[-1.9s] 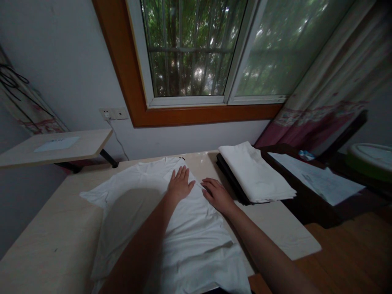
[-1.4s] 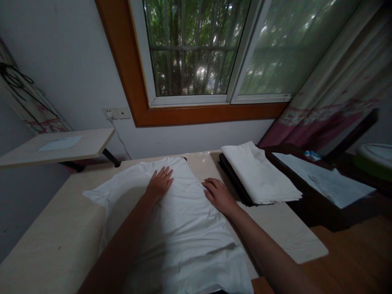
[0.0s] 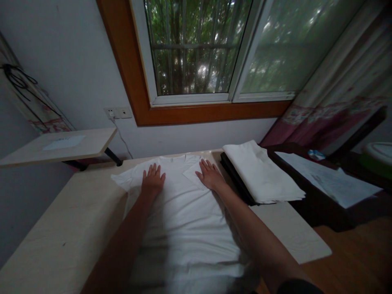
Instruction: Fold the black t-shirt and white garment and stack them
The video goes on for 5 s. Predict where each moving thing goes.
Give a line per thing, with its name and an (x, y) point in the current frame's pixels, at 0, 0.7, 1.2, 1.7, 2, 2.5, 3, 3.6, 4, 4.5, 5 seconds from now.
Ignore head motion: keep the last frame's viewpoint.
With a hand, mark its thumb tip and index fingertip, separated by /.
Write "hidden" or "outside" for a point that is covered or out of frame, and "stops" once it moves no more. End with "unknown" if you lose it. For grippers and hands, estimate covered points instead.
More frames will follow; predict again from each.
white t-shirt: (179, 217) (176, 220) (173, 224) stops
left hand: (164, 174)/(160, 166) (149, 180)/(144, 171) (148, 187)/(143, 177) (155, 182)/(153, 174) (153, 173)/(149, 166) (153, 173)/(149, 165) (153, 173)/(148, 164) (153, 174)/(153, 166) (155, 175)/(152, 165) (144, 176)/(147, 168) (122, 195)/(119, 189)
right hand: (197, 172)/(200, 163) (189, 170)/(190, 162) (187, 180)/(191, 170) (189, 181)/(192, 171) (188, 182)/(192, 171) (188, 175)/(194, 166) unknown

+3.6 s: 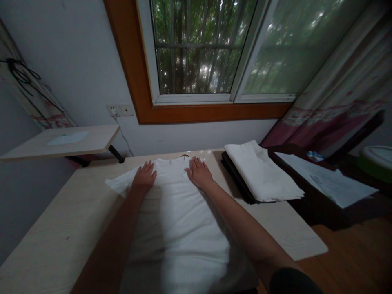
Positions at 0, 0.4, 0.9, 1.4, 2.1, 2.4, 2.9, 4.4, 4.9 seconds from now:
left hand: (155, 172)/(154, 164) (157, 172)/(154, 163) (146, 173)/(149, 165) (124, 192)/(121, 185) (107, 200)/(106, 205) (110, 197)/(107, 198) (109, 206)/(107, 207) (114, 175)/(107, 165) (152, 182)/(151, 168)

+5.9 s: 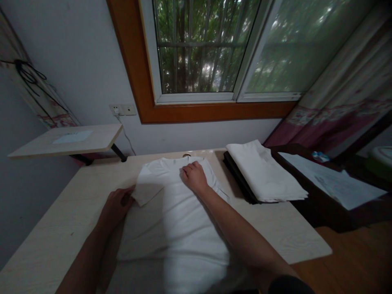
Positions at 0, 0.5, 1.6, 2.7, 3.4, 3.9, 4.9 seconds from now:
white t-shirt: (174, 218) (174, 219) (175, 219) (175, 220) (174, 219) (178, 218) (183, 214)
left hand: (133, 198)/(132, 191) (132, 198)/(130, 195) (132, 198)/(129, 198) (131, 201)/(136, 192) (135, 196)/(140, 186) (160, 179)/(159, 169) (163, 168)/(158, 160)
right hand: (183, 172)/(182, 172) (163, 184)/(164, 185) (152, 195)/(151, 193) (148, 206)/(148, 203) (170, 191)/(164, 184) (200, 176)/(201, 167) (190, 165)/(193, 158)

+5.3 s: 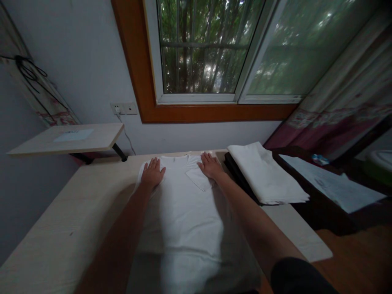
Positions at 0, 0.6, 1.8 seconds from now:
right hand: (198, 163)/(201, 156) (191, 175)/(194, 165) (199, 195)/(201, 180)

